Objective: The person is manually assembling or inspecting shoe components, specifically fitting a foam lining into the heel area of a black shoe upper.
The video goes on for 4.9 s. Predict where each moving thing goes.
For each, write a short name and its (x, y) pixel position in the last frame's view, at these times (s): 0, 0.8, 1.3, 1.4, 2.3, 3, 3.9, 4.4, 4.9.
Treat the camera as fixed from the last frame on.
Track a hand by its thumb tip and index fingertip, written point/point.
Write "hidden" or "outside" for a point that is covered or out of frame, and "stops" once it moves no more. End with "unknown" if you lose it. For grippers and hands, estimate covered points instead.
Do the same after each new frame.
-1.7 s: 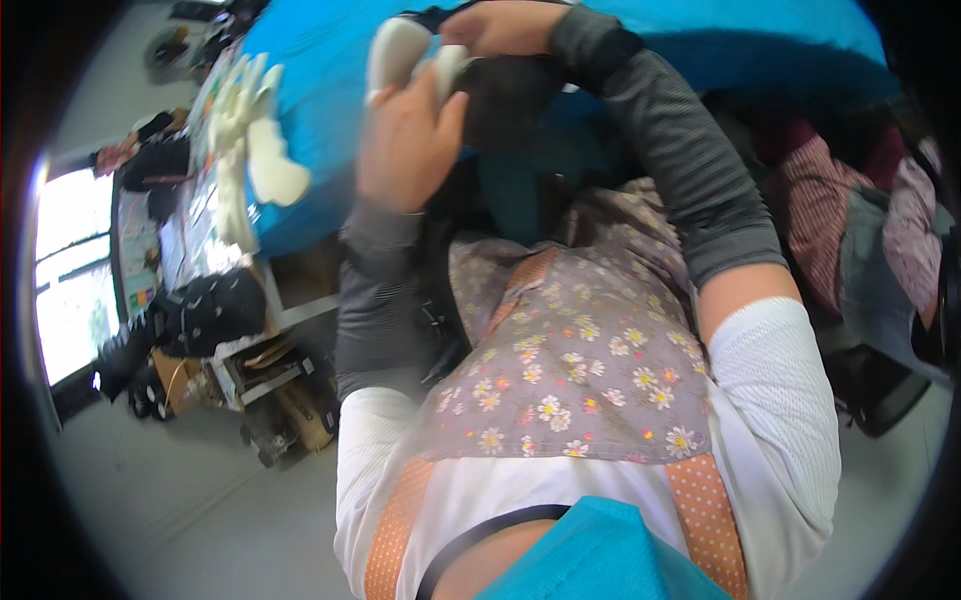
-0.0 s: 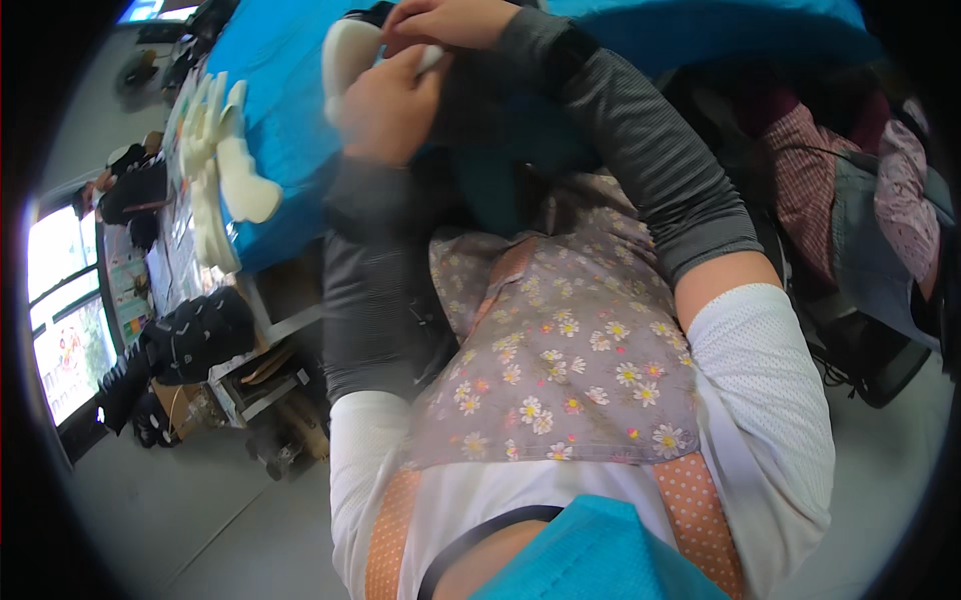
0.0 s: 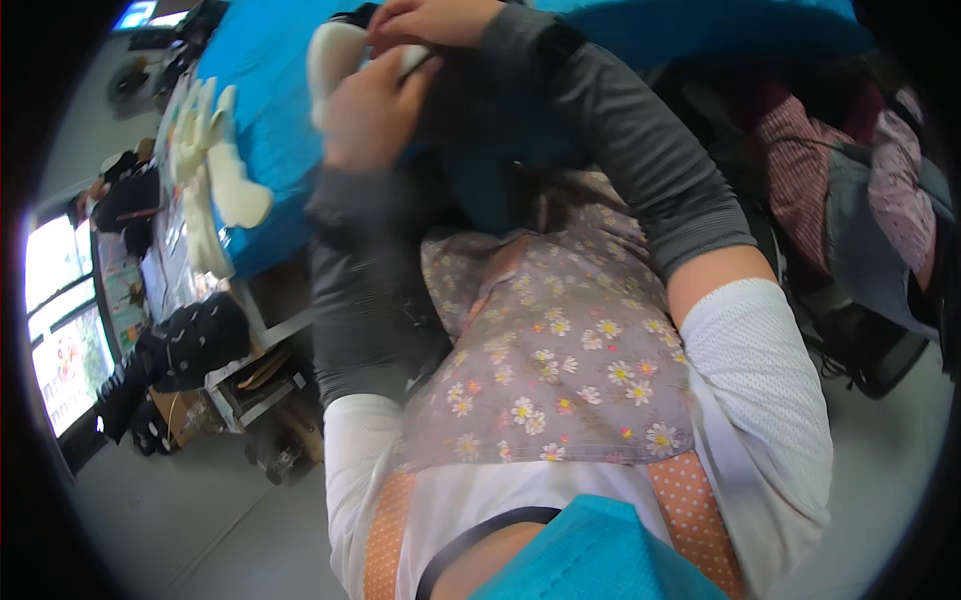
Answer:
black shoe upper with white foam padding: (451, 78) (445, 50) (400, 65) (403, 72) (402, 187) (425, 139) (445, 195) (417, 168) (382, 144)
left hand: (440, 61)/(420, 58) (429, 106)/(399, 76) (454, 162)/(389, 112) (383, 205)/(375, 110) (425, 185)/(424, 150) (440, 224)/(373, 186) (431, 188)/(388, 181) (304, 214)/(292, 223) (288, 301)/(286, 298)
right hand: (381, 30)/(373, 44) (493, 11)/outside (445, 6)/outside (439, 11)/outside (408, 288)/(425, 267) (397, 129)/(392, 167) (565, 56)/(537, 47) (556, 24)/(566, 6) outside

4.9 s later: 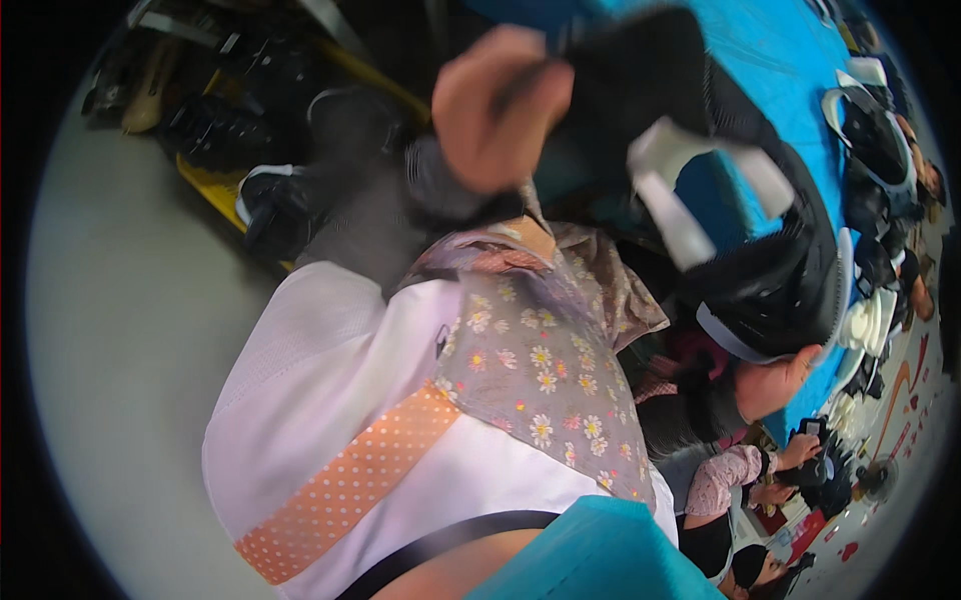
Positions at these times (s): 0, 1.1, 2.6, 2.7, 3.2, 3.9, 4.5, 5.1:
black shoe upper with white foam padding: (736, 180) (705, 319) (697, 303) (699, 301) (689, 303) (742, 249) (796, 304) (820, 233)
left hand: (560, 51)/(552, 42) (658, 243)/(656, 266) (692, 226)/(721, 204) (684, 190)/(693, 177) (627, 213)/(721, 158) (695, 147)/(719, 108) (853, 252)/(887, 272) (787, 253)/(828, 215)
right hand: (817, 350)/(812, 313) (757, 449)/(751, 419) (811, 376)/(801, 316) (815, 377)/(805, 311) (796, 353)/(788, 319) (803, 365)/(799, 306) (755, 281)/(766, 253) (770, 221)/(806, 208)

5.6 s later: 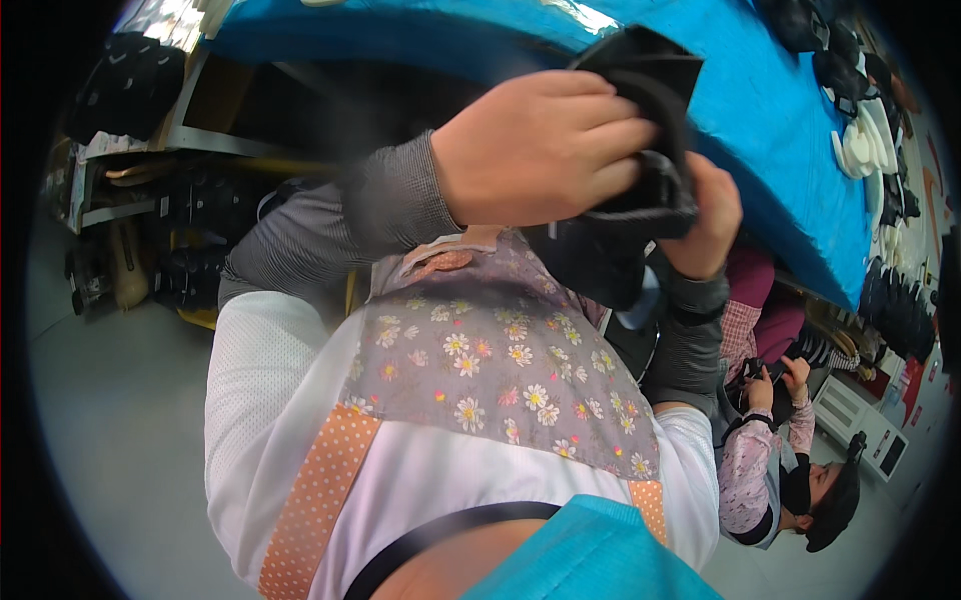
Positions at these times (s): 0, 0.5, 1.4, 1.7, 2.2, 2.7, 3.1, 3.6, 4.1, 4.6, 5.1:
black shoe upper with white foam padding: (638, 172) (582, 184) (568, 196) (569, 190) (565, 195) (562, 194) (563, 195) (569, 199) (574, 202) (567, 203) (562, 200)
left hand: (607, 166)/(625, 154) (556, 181)/(564, 161) (589, 157)/(557, 145) (575, 151)/(577, 136) (572, 153)/(560, 148) (568, 152)/(561, 147) (575, 154)/(573, 147) (598, 165)/(587, 150) (593, 164)/(577, 155) (583, 163)/(560, 154) (578, 157)/(565, 147)
right hand: (651, 193)/(684, 153) (613, 186)/(622, 167) (596, 162)/(593, 179) (599, 159)/(591, 170) (592, 156)/(585, 181) (589, 160)/(583, 176) (591, 155)/(582, 178) (601, 165)/(591, 176) (610, 173)/(599, 176) (596, 166)/(590, 179) (593, 160)/(587, 176)

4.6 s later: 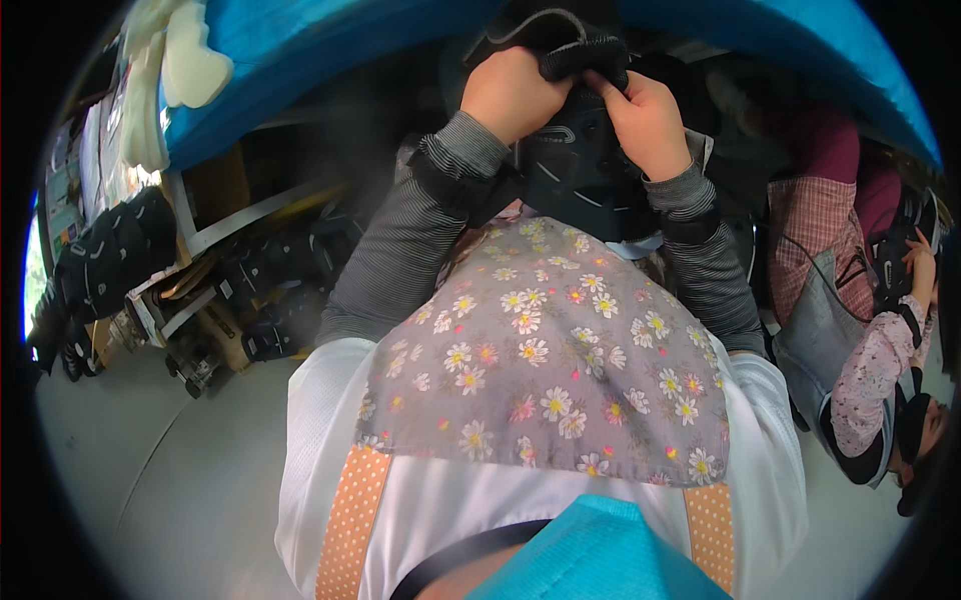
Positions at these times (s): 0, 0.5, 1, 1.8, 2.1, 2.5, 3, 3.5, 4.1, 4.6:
left hand: (573, 76)/(546, 76) (564, 72)/(548, 66) (562, 70)/(548, 60) (562, 63)/(556, 58) (565, 65)/(560, 54) (579, 74)/(567, 64) (583, 78)/(562, 61) (579, 70)/(559, 67) (572, 72)/(560, 58) (551, 68)/(546, 55)
right hand: (586, 75)/(593, 90) (580, 69)/(588, 87) (579, 70)/(584, 82) (574, 64)/(585, 79) (575, 67)/(582, 83) (586, 73)/(589, 84) (600, 75)/(600, 77) (591, 69)/(595, 76) (583, 70)/(593, 80) (698, 78)/(701, 68)

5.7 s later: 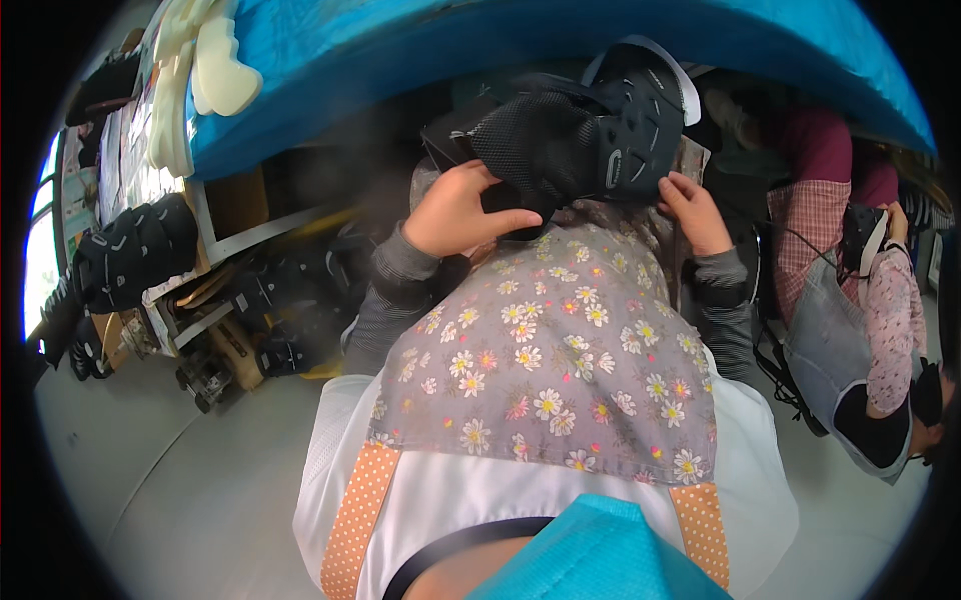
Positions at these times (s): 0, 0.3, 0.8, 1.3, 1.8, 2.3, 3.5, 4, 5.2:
black shoe upper with white foam padding: (571, 135) (568, 138) (568, 142) (566, 140) (567, 141) (584, 143) (607, 133) (562, 114) (559, 119)
left hand: (532, 213)/(523, 182) (536, 213)/(517, 193) (517, 236)/(502, 225) (512, 220)/(498, 208) (501, 165)/(493, 156) (547, 105)/(511, 110) (591, 53)/(569, 50) (509, 32)/(485, 39) (528, 39)/(510, 42)
right hand: (664, 174)/(662, 166) (650, 161)/(622, 141) (636, 176)/(612, 146) (640, 172)/(619, 145) (631, 174)/(604, 151) (636, 189)/(608, 146) (661, 174)/(624, 138) (613, 117)/(575, 102) (586, 146)/(563, 113)

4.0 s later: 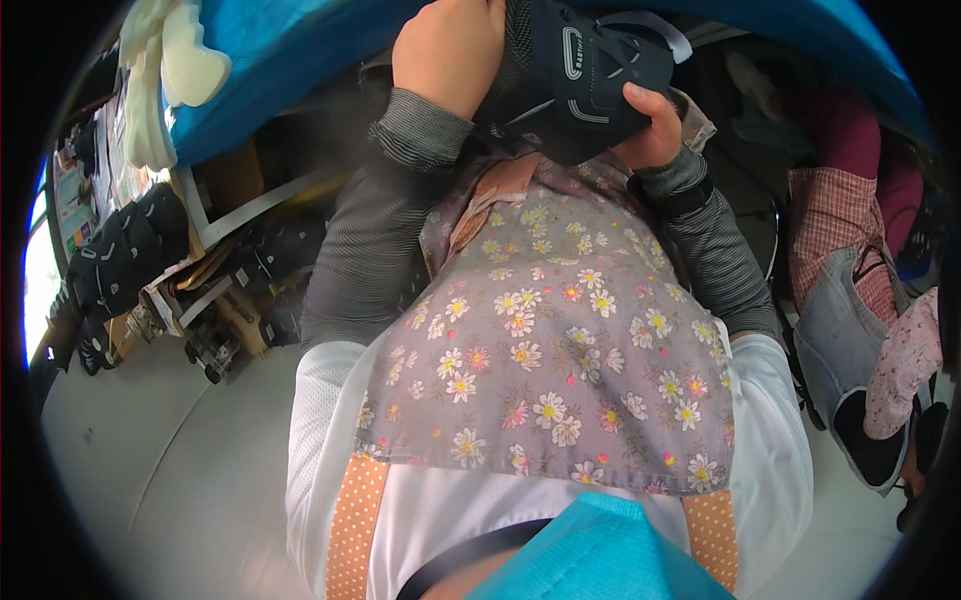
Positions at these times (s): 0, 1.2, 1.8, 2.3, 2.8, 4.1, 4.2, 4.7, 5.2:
black shoe upper with white foam padding: (568, 78) (565, 82) (551, 85) (533, 78) (513, 71) (527, 89) stops
left hand: outside outside outside outside (449, 13)/(421, 22) outside/(472, 2) (483, 8)/(473, 14) (500, 24)/(497, 14) (480, 23)/(472, 21)
right hand: (627, 82)/(583, 64) (595, 112)/(570, 75) (587, 98)/(566, 69) (582, 87)/(555, 65) (577, 79)/(557, 57) (585, 98)/(555, 77) (584, 102)/(554, 84) (580, 98)/(551, 85) (582, 89)/(554, 79)

